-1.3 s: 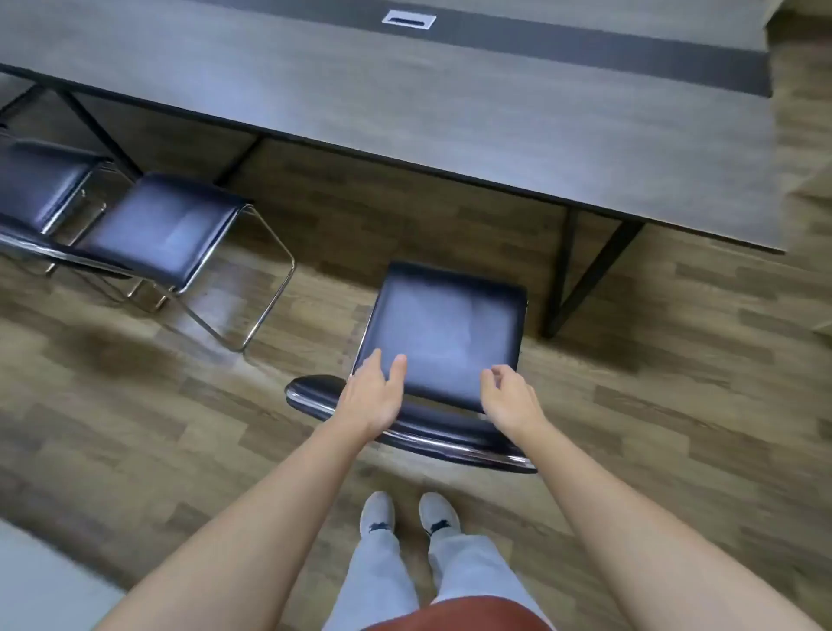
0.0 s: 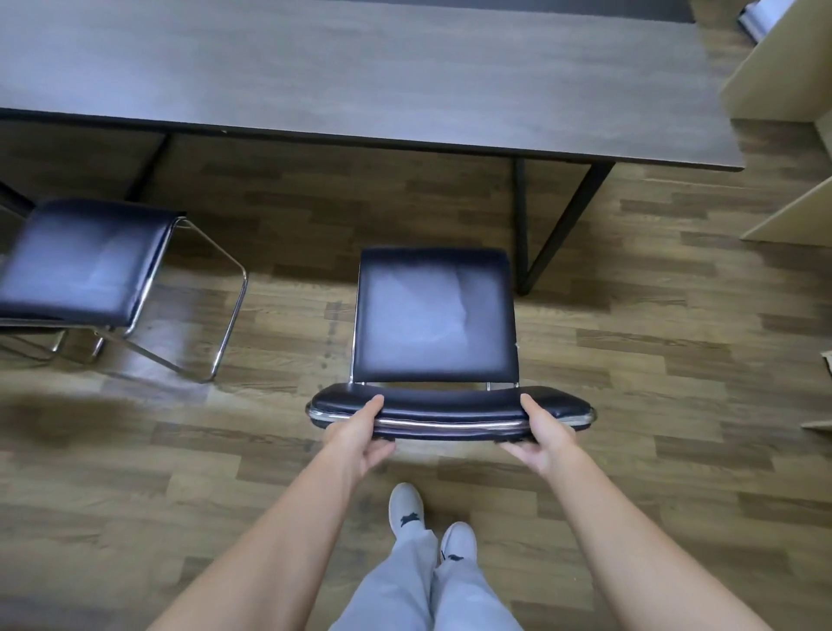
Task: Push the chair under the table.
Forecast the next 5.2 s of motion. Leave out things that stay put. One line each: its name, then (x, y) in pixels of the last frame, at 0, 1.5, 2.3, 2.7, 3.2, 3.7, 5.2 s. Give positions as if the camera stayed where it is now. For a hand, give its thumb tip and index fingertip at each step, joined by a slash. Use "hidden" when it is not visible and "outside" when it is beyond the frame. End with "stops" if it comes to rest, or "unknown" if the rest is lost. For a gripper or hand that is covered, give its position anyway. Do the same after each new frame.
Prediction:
black chair with chrome frame: (438, 349) (429, 310) (444, 266) (455, 243) (458, 228) (456, 217) (467, 216)
left hand: (388, 400)/(377, 418) (372, 349)/(366, 360) (389, 284)/(385, 297) (404, 249)/(399, 260) (409, 215)/(405, 229) (411, 177)/(403, 192) (423, 144)/(411, 165)
right hand: (511, 397)/(520, 410) (496, 358)/(507, 365) (504, 294)/(511, 299) (512, 255)/(520, 263) (513, 223)/(520, 232) (508, 185)/(513, 197) (514, 155)/(517, 168)

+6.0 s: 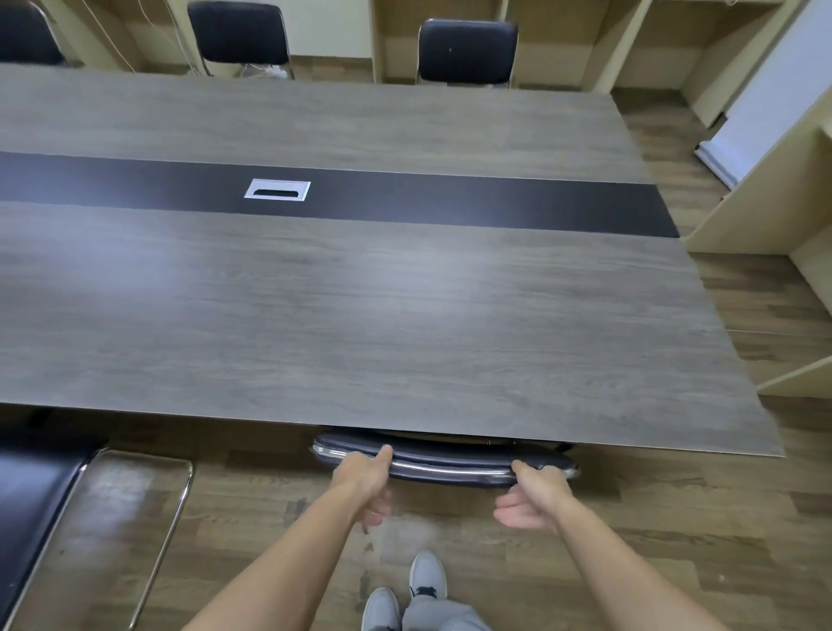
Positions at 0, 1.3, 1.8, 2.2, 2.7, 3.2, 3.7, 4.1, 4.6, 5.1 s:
left hand: (386, 447)/(380, 484) (356, 234)/(328, 213) (324, 254)/(302, 226) (194, 313)/(192, 276) (45, 434)/(73, 377) outside/(31, 481) outside outside outside outside
right hand: (512, 467)/(516, 487) (521, 251)/(531, 249) (482, 273)/(499, 267) (364, 332)/(399, 322) (222, 459)/(278, 429) (188, 616)/(261, 557) outside outside outside outside

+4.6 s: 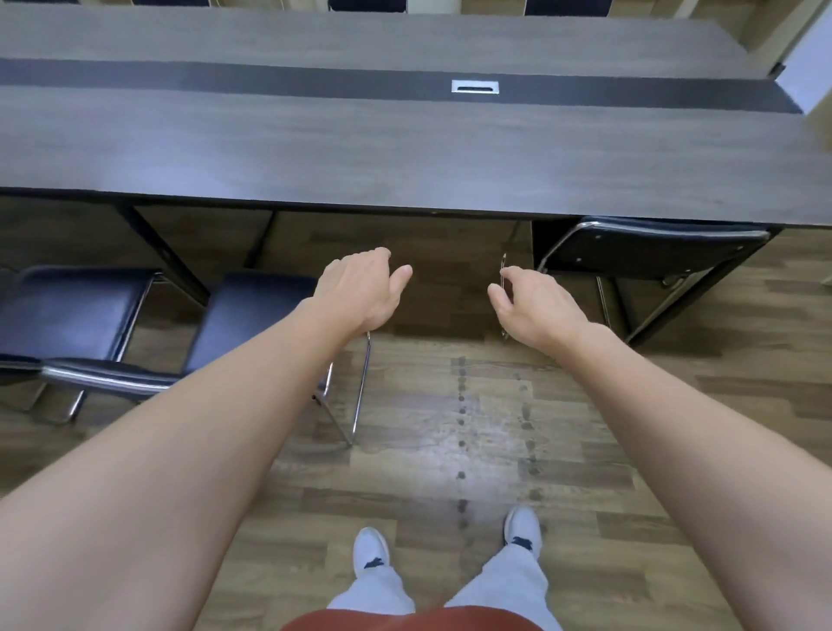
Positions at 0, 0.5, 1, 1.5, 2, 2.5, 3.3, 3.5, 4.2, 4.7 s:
black chair with chrome frame: (234, 332) (234, 332) (234, 332) (234, 332) (234, 332) (270, 356) (266, 341) (266, 332) (267, 304) (268, 288)
left hand: (404, 265)/(381, 259) (332, 288)/(316, 286) (239, 275)/(233, 272) (133, 299)/(138, 299) (128, 362)/(127, 365) (125, 365)/(122, 384) (133, 346)/(134, 360) (140, 334)/(141, 349) (161, 294)/(159, 308) (179, 264)/(177, 279)
right hand: (497, 283)/(506, 288) (412, 304)/(427, 296) (314, 292)/(333, 285) (212, 328)/(241, 327) (218, 371)/(243, 379) (210, 380)/(229, 388) (223, 360)/(235, 365) (228, 348)/(240, 353) (243, 308)/(252, 311) (255, 276)/(266, 281)

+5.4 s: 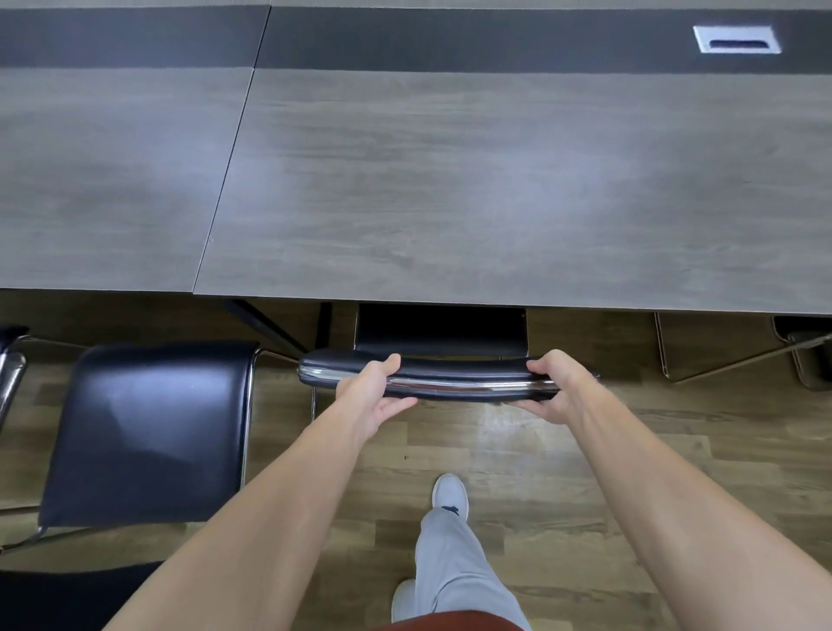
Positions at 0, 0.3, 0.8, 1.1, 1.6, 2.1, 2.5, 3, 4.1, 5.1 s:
black chair with chrome frame: (445, 360) (446, 343) (455, 331) (456, 330) (444, 321) stops
left hand: (404, 362)/(382, 370) (414, 329)/(394, 342) (416, 308)/(396, 321) (415, 303)/(398, 323) (412, 328)/(400, 346) (378, 331)/(378, 348) (260, 350)/(250, 320) (140, 410)/(156, 367) outside outside
right hand: (523, 373)/(526, 370) (525, 339)/(528, 339) (525, 315)/(530, 315) (521, 309)/(531, 318) (536, 324)/(535, 343) (486, 299)/(501, 309) (389, 350)/(410, 345) (291, 424)/(328, 402) outside outside

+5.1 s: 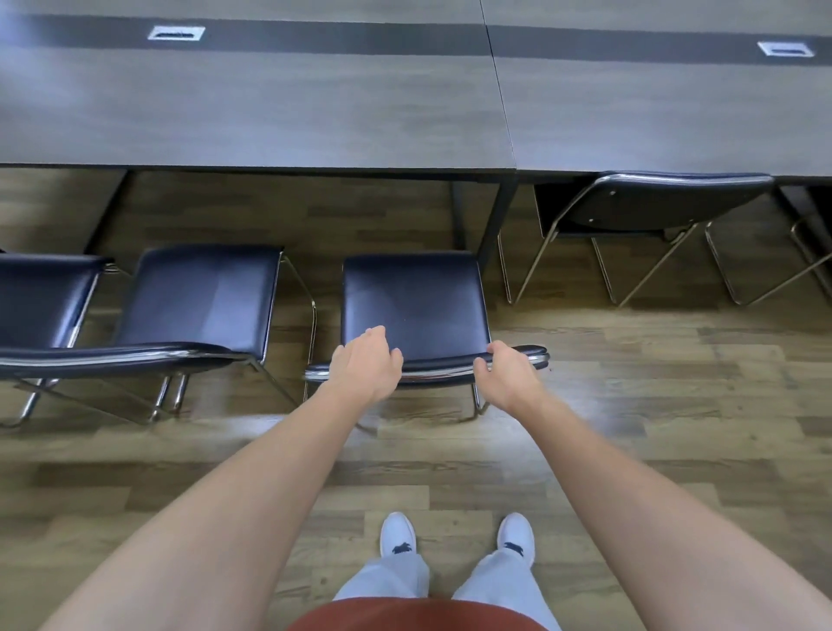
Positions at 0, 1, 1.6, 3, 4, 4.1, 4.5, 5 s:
black chair with chrome frame: (419, 332) (419, 332) (417, 336) (400, 288) (393, 256) (395, 253) (397, 246) (399, 235)
left hand: (392, 345)/(379, 336) (381, 359)/(373, 364) (379, 361)/(357, 387) (350, 295)/(335, 304) (343, 226)/(327, 240) (344, 219)/(328, 234) (351, 201)/(336, 216) (358, 187)/(343, 199)
right hand: (482, 356)/(490, 349) (482, 358)/(488, 359) (501, 354)/(530, 375) (456, 301)/(456, 298) (438, 240)/(438, 243) (440, 233)/(439, 236) (445, 212)/(444, 218) (449, 194)/(450, 198)

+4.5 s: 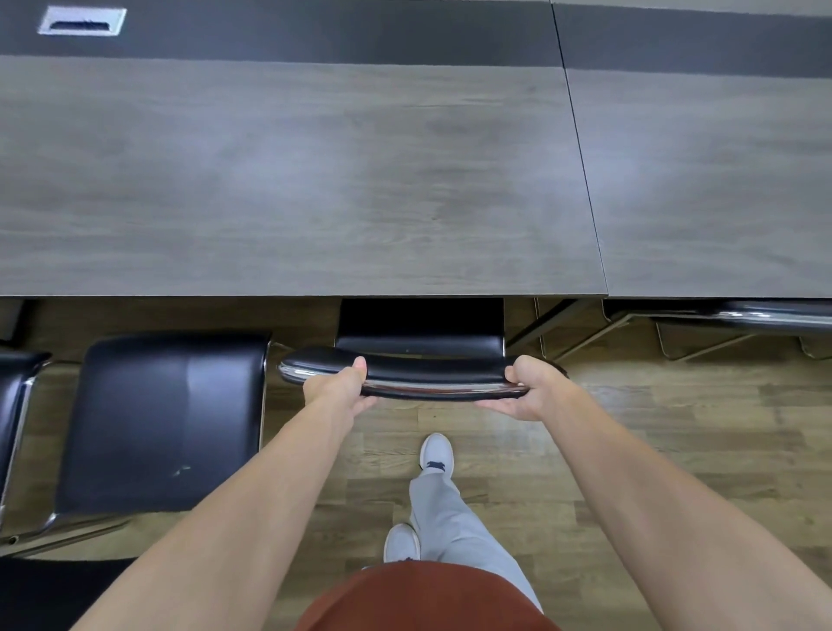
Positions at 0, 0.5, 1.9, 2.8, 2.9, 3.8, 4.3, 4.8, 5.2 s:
black chair with chrome frame: (422, 358) (427, 342) (428, 317) stops
left hand: (367, 364)/(344, 374) (376, 335)/(354, 347) (365, 310)/(348, 295) (253, 446)/(252, 416) (247, 464)/(246, 434) outside outside outside outside
right hand: (508, 387)/(501, 377) (513, 354)/(508, 340) (509, 310)/(505, 304) (439, 461)/(450, 418) (433, 480)/(447, 429) outside outside outside outside

